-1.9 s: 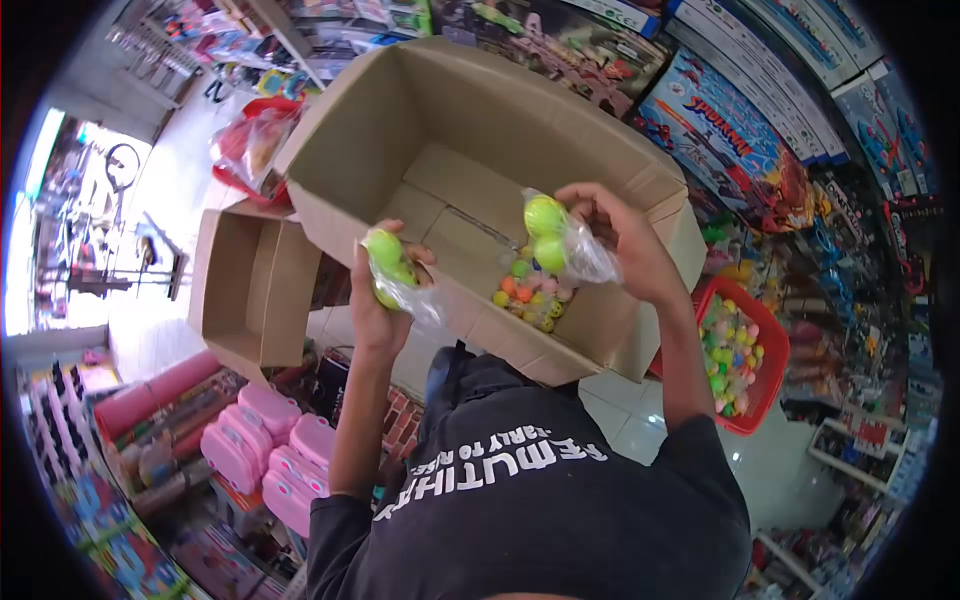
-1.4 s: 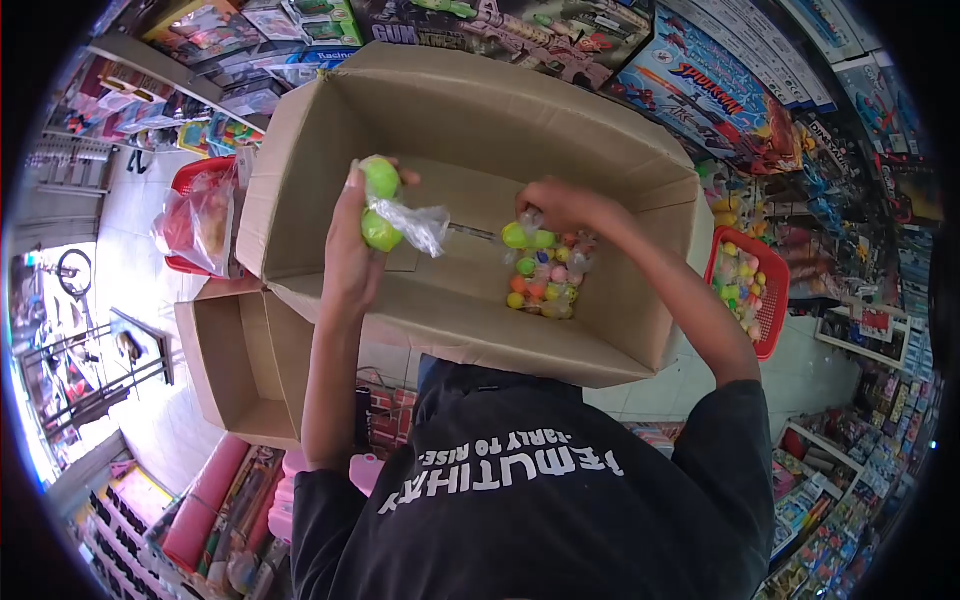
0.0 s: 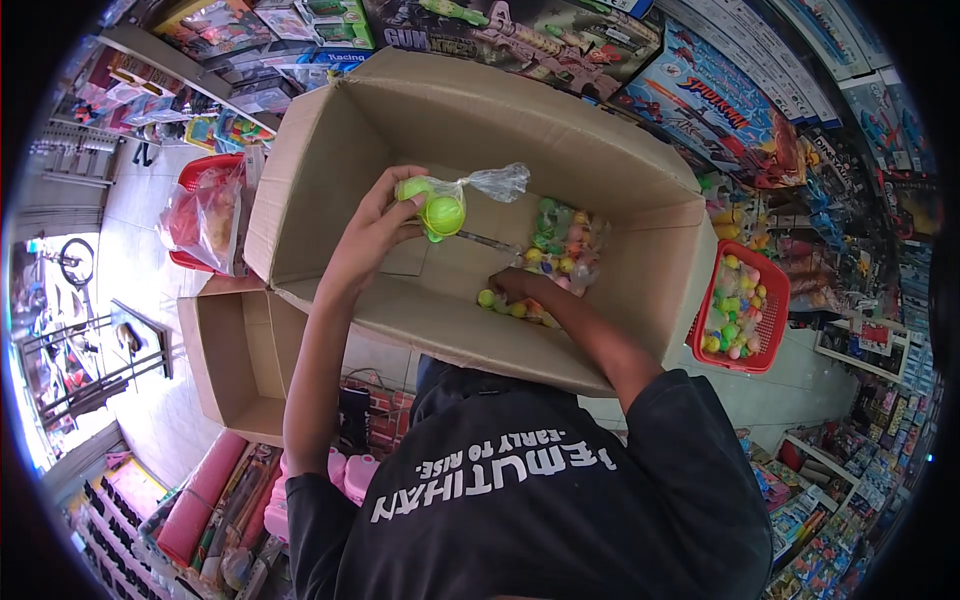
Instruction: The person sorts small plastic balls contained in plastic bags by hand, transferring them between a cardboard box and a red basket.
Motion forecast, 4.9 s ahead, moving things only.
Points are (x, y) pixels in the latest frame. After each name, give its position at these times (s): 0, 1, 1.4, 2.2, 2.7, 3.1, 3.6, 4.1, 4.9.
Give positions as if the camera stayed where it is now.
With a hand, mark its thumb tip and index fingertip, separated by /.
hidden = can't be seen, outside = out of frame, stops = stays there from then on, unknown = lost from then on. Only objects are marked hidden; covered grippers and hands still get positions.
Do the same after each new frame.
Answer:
bag of lime-green balls: (435, 204) (462, 222) (480, 219) (498, 276) (496, 287) (501, 287) (501, 293) (501, 293) hidden
left hand: (419, 197)/(427, 176) (460, 225)/(457, 198) (470, 227)/(476, 184) (476, 286)/(494, 260) (467, 302)/(492, 279) (468, 299)/(489, 269) (487, 287)/(502, 270) (458, 424)/(470, 408) (458, 373)/(453, 368)
right hand: (508, 306)/(494, 293) (480, 221)/(478, 210) (491, 219)/(496, 207) (510, 273)/(505, 264) (514, 292)/(504, 282) (527, 286)/(504, 285) (545, 258)/(523, 239) (583, 463)/(565, 447) (563, 401)/(564, 397)

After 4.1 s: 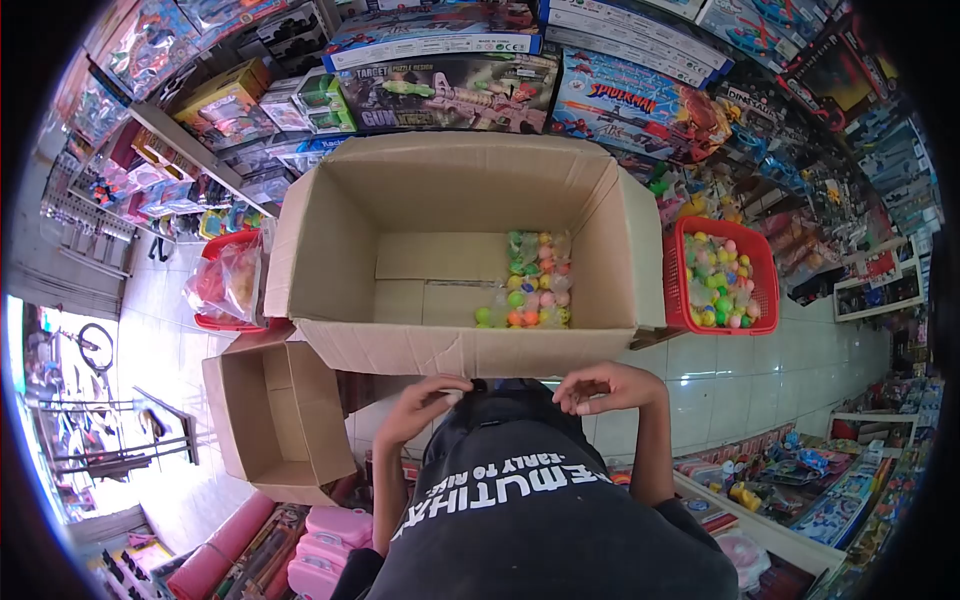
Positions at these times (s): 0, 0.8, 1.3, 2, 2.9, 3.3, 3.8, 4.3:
bag of yellow and blue balls: hidden hidden hidden hidden hidden (721, 255) (712, 269) (690, 263)
left hand: (454, 400)/(464, 387) (472, 411)/(468, 410) (560, 389)/(554, 386) (718, 316)/(716, 309) (708, 248)/(708, 240) (720, 250)/(721, 234) (712, 277)/(706, 265) (690, 259)/(692, 247)
right hand: (579, 412)/(559, 403) (579, 418)/(580, 416) (637, 416)/(633, 417) (740, 365)/(735, 361) (711, 248)/(711, 239) (730, 248)/(729, 241) (730, 263)/(724, 257) (692, 254)/(689, 246)

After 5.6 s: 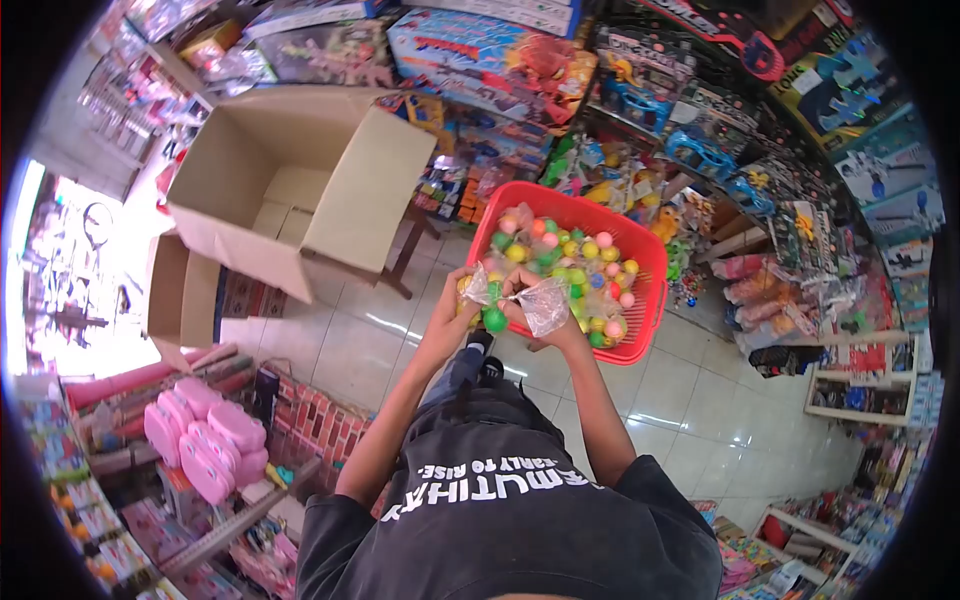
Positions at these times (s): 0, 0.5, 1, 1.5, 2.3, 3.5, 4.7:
bag of dark green balls: (502, 307) (401, 335) (277, 306) (266, 236) (327, 194) (334, 234) (336, 238)
bag of yellow and blue balls: (471, 292) (362, 334) (250, 316) (183, 265) (239, 139) (261, 156) (330, 214)
left hand: (479, 299)/(477, 273) (379, 349)/(356, 310) (232, 316)/(243, 292) (167, 261)/(178, 241) (235, 128)/(247, 121) (257, 143)/(269, 139) (314, 215)/(329, 206)
right hand: (502, 306)/(511, 300) (394, 341)/(391, 330) (264, 311)/(265, 300) (240, 237)/(249, 227) (311, 187)/(312, 181) (320, 216)/(321, 216) (331, 213)/(332, 204)

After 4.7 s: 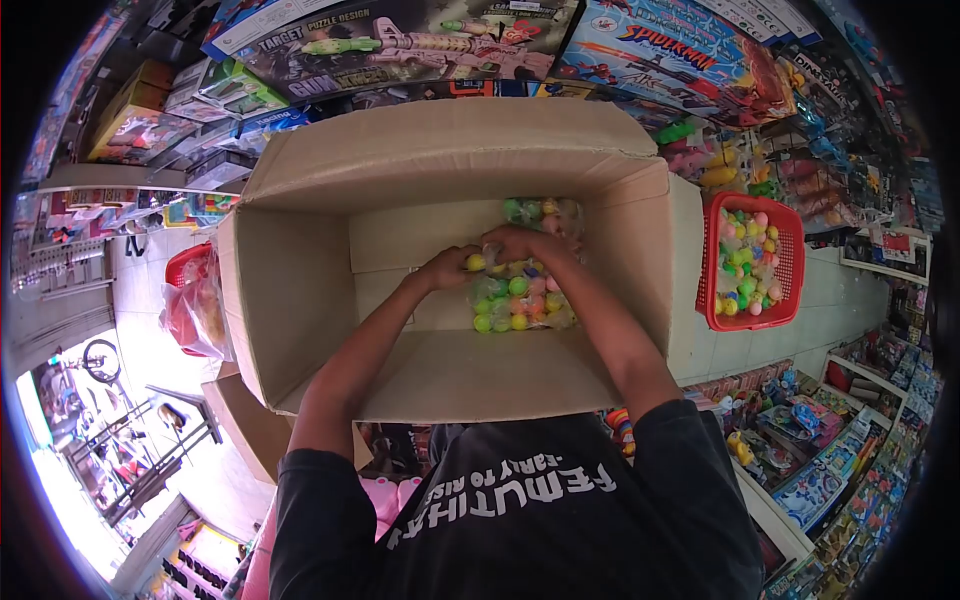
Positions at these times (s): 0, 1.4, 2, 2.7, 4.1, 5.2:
left hand: (477, 277)/(483, 254) (486, 294)/(465, 268) (477, 287)/(475, 263) (463, 276)/(473, 260) (434, 381)/(432, 383) (647, 352)/(646, 345)
right hand: (497, 266)/(484, 250) (498, 269)/(489, 261) (498, 272)/(488, 265) (505, 266)/(487, 251) (564, 391)/(562, 389) (666, 382)/(661, 378)

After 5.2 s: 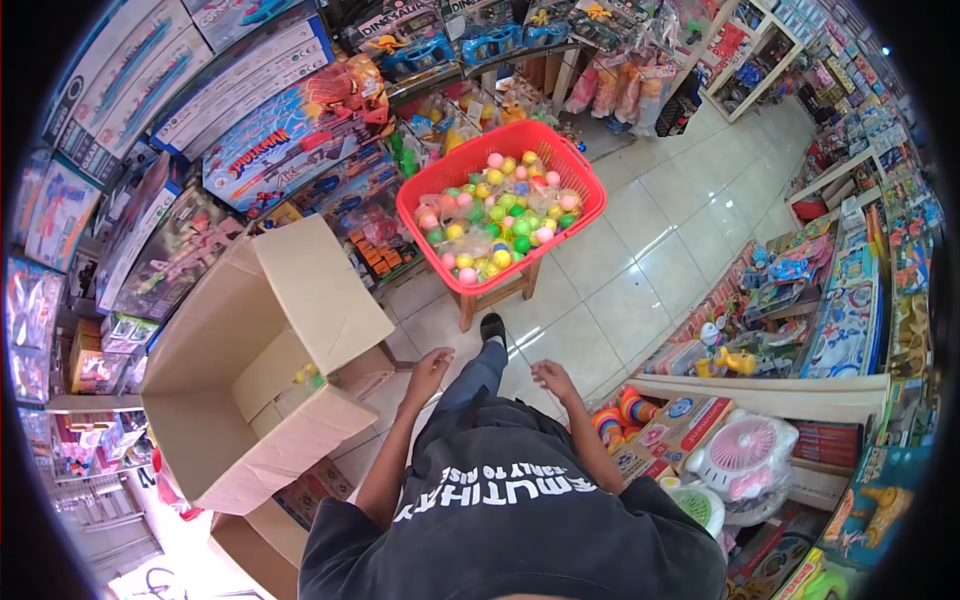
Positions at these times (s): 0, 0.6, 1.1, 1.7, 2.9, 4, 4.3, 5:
bag of yellow balls: hidden hidden hidden hidden (529, 157) (535, 255) (537, 311) (401, 490)
bag of pink balls: hidden hidden hidden (544, 168) (483, 186) (504, 248) (499, 305) (377, 470)
left hand: (449, 358)/(452, 353) (489, 202)/(491, 194) (515, 206)/(513, 199) (535, 180)/(529, 162) (479, 188)/(478, 188) (524, 258)/(504, 245) (524, 310)/(502, 291) (375, 475)/(372, 449)
right hand: (536, 369)/(532, 369) (568, 191)/(566, 183) (561, 203)/(559, 201) (559, 170)/(551, 163) (532, 169)/(534, 154) (548, 259)/(542, 247) (552, 307)/(535, 293) (407, 465)/(401, 442)

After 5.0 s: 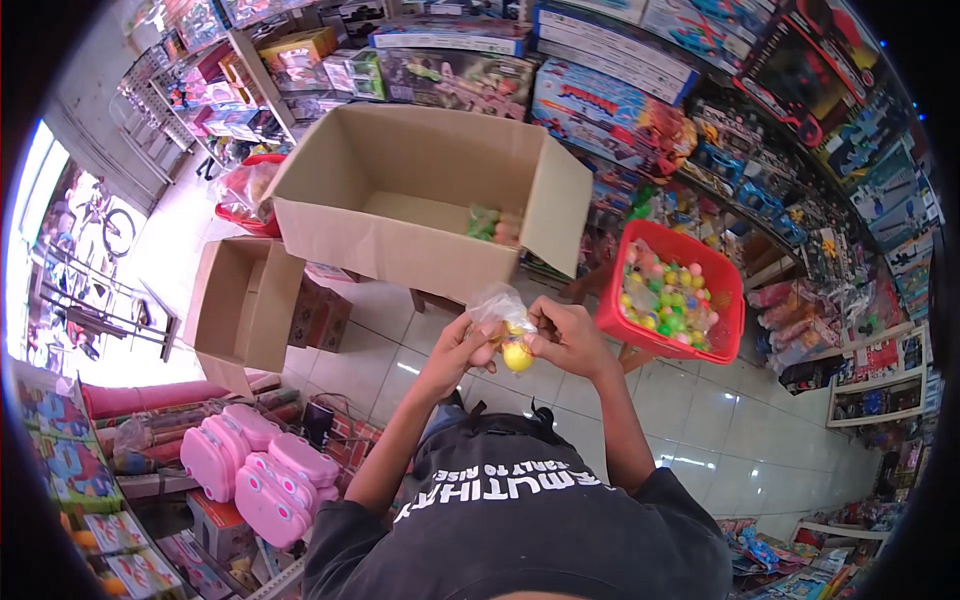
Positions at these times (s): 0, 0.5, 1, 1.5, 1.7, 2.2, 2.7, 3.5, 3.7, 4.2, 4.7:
bag of yellow balls: (516, 346) (420, 240) (426, 152) (441, 166) (450, 197) (451, 234) (449, 230) (450, 219) stops
bag of pink balls: (487, 327) (372, 265) (359, 159) (397, 153) (406, 165) (410, 184) (421, 190) (435, 186) (444, 196) (453, 210) (455, 223)
left hand: (488, 326)/(498, 314) (365, 257)/(380, 255) (353, 152)/(367, 145) (400, 147)/(410, 149) (408, 160)/(416, 163) (416, 177)/(420, 180) (423, 187)/(429, 187) (437, 201)/(437, 193) (442, 204)/(440, 192) (442, 236)/(453, 224) (446, 244)/(458, 222)
right hand: (528, 341)/(540, 325) (446, 244)/(455, 236) (448, 163)/(455, 154) (447, 171)/(451, 165) (452, 201)/(453, 195) (454, 237)/(451, 232) (460, 237)/(455, 231) (434, 188)/(434, 176) (442, 201)/(441, 193) (452, 208)/(457, 198) (460, 221)/(458, 216)

